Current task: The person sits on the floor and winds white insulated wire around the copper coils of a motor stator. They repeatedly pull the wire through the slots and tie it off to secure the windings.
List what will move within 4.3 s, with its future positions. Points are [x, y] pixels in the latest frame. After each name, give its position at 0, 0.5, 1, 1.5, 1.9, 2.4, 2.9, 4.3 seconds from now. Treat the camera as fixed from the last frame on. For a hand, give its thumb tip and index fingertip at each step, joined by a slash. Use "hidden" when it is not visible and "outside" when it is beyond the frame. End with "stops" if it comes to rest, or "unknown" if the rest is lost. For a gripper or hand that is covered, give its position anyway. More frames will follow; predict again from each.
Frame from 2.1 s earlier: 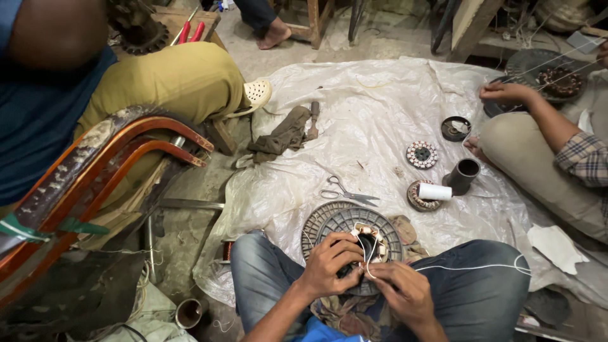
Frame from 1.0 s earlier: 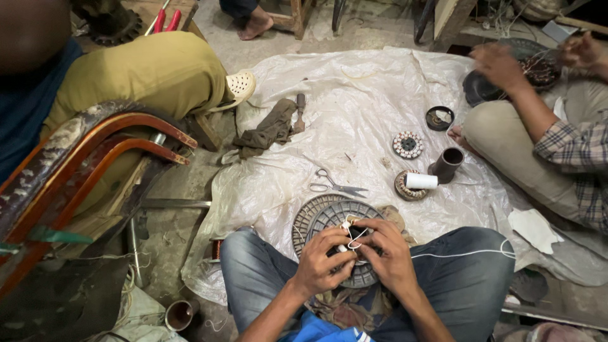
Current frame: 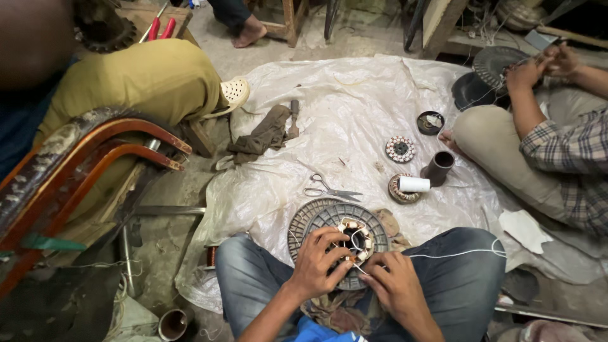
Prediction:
white insulated wire: [414, 256] [425, 265] [406, 258] [408, 264] [407, 267] [404, 270] [398, 271] [405, 276]
left hand: [351, 262]/[349, 253] [347, 256]/[345, 247] [346, 259]/[345, 251] [348, 266]/[349, 257] [346, 261]/[345, 252] [345, 262]/[346, 255] [343, 260]/[341, 253] [343, 275]/[347, 259]
right hand: [364, 278]/[370, 271] [527, 267]/[543, 272] [345, 295]/[348, 286] [342, 302]/[344, 292] [342, 305]/[342, 294] [340, 299]/[341, 295] [336, 301]/[337, 293] [335, 308]/[336, 300]

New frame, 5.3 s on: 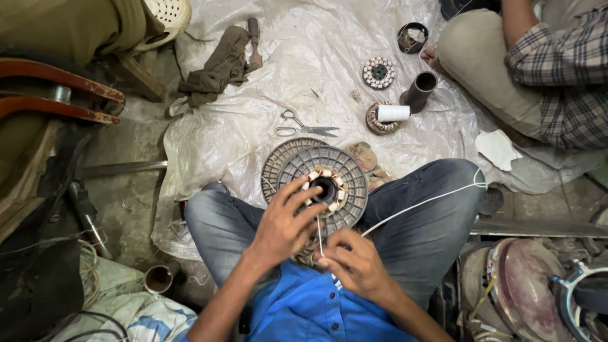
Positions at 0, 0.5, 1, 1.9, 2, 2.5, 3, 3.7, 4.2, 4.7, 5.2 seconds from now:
white insulated wire: [385, 220] [386, 214] [333, 200] [264, 206] [265, 195] [308, 234] [283, 226] [255, 206] [256, 207] [243, 205] [245, 206]
left hand: [318, 227]/[322, 212] [324, 249]/[321, 235] [234, 218]/[242, 216] [70, 231]/[87, 225] [140, 211]/[109, 207] [282, 237]/[288, 232] [327, 302]/[318, 295] [326, 237]/[324, 230] [309, 217]/[308, 218] [302, 217]/[299, 210] [311, 224]/[305, 216]
right hand: [318, 266]/[322, 257] [454, 188]/[460, 185] [428, 189]/[429, 189] [430, 186]/[435, 179] [419, 189]/[422, 184] [361, 233]/[363, 223] [386, 185]/[382, 175] [331, 229]/[331, 219] [336, 222]/[339, 215] [345, 188]/[344, 187] [343, 182]/[341, 178]

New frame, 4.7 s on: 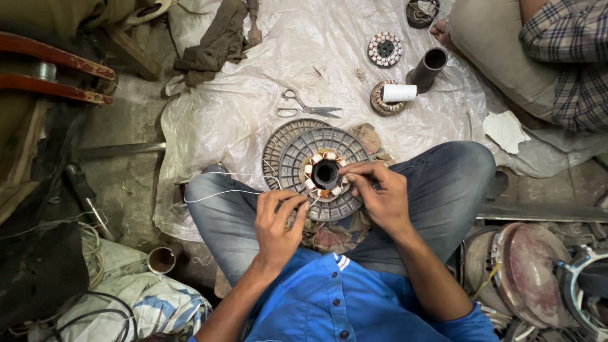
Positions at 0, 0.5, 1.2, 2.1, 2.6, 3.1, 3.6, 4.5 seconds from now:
white insulated wire: [245, 192] [248, 193] [241, 195] [307, 228] [281, 212] [295, 205] [406, 178] [417, 179]
left hand: [307, 204]/[303, 197] [316, 212]/[309, 203] [318, 222]/[319, 211] [327, 271]/[331, 269] [310, 222]/[312, 219] [298, 214]/[301, 208] [298, 214]/[295, 209] [304, 224]/[314, 220]
right hand: [351, 174]/[350, 173] [349, 169]/[347, 164] [341, 192]/[341, 174] [356, 247]/[332, 236] [505, 134]/[507, 128] [342, 195]/[346, 171] [554, 164]/[556, 168] [578, 148]/outside

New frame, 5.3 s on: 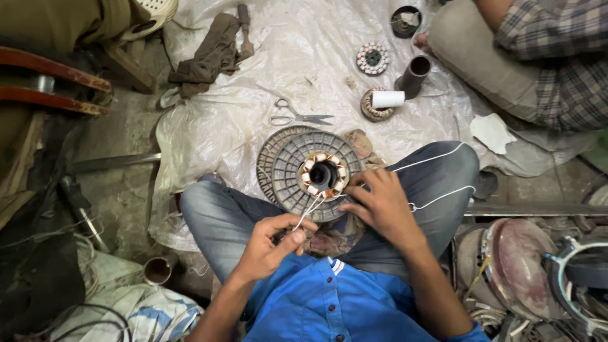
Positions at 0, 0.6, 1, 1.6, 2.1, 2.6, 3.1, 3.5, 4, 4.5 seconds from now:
white insulated wire: [404, 166] [401, 195] [383, 185] [381, 184] [374, 191] [371, 191] [388, 187] [389, 185] [408, 186] [396, 165]
left hand: [303, 235]/[313, 230] [305, 223]/[321, 225] [300, 148]/[296, 120] [321, 201]/[319, 190] [315, 204]/[317, 188] [314, 204]/[316, 192] [316, 202]/[310, 186] [318, 203]/[317, 186] stops
right hand: [345, 211]/[350, 194] [339, 220]/[336, 205] [335, 209]/[335, 203] [332, 214]/[334, 208] [328, 218]/[331, 213] [325, 218]/[328, 214] [321, 185]/[322, 181] [319, 177]/[323, 172] [346, 208]/[351, 200] [427, 167]/[449, 156]

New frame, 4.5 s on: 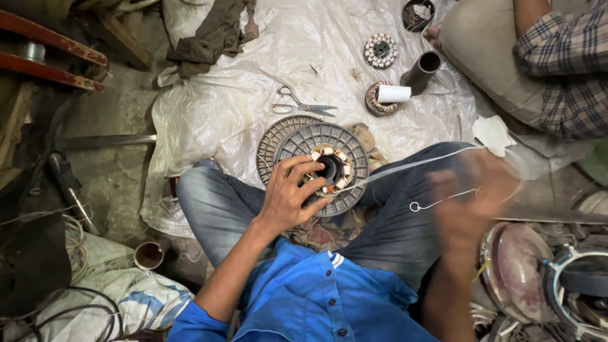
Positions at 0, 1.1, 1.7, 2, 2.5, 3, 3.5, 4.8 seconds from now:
white insulated wire: [409, 165] [392, 187] [395, 179] [389, 190] [353, 217] [392, 187] [391, 192] [369, 185]
left hand: [329, 200]/[325, 182] [311, 198]/[317, 184] [318, 198]/[318, 185] [314, 197]/[320, 184] [324, 224]/[332, 215] [342, 224]/[342, 217] [338, 232]/[344, 221] [319, 209]/[314, 207]
right hand: [441, 169]/[464, 159] [313, 212]/[314, 213] [321, 218]/[324, 214] [317, 217]/[321, 213] [359, 219]/[371, 210] [382, 208]/[386, 190] [393, 189]/[399, 189] [357, 225]/[360, 196]

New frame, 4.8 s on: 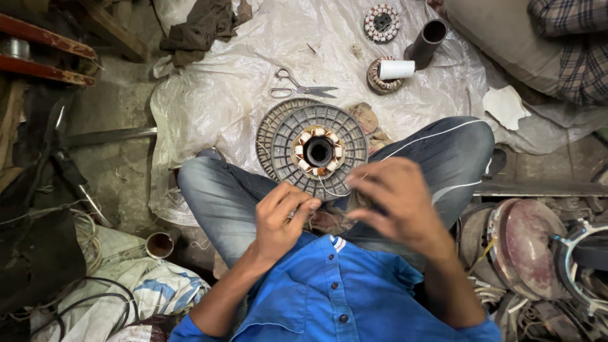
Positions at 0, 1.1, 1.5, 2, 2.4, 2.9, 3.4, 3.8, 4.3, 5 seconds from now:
white insulated wire: [366, 173] [341, 195] [341, 195] [342, 196] [342, 196] [342, 197] [339, 195] [337, 197] [344, 193] [342, 197]
left hand: [315, 199]/[310, 198] [321, 187]/[315, 189] [314, 187]/[307, 189] [312, 185]/[307, 177] [312, 185]/[307, 178] [311, 186]/[307, 179] [312, 186]/[308, 177] [317, 189]/[320, 180] [328, 223]/[327, 208] [302, 208]/[305, 207]
right hand: [354, 215]/[356, 186] [337, 154]/[335, 152] [331, 155]/[331, 150] [333, 147]/[334, 141] [331, 149]/[331, 143] [330, 154]/[331, 148] [325, 166]/[325, 158] [325, 175]/[320, 166] [321, 260]/[318, 248] [351, 219]/[351, 208]

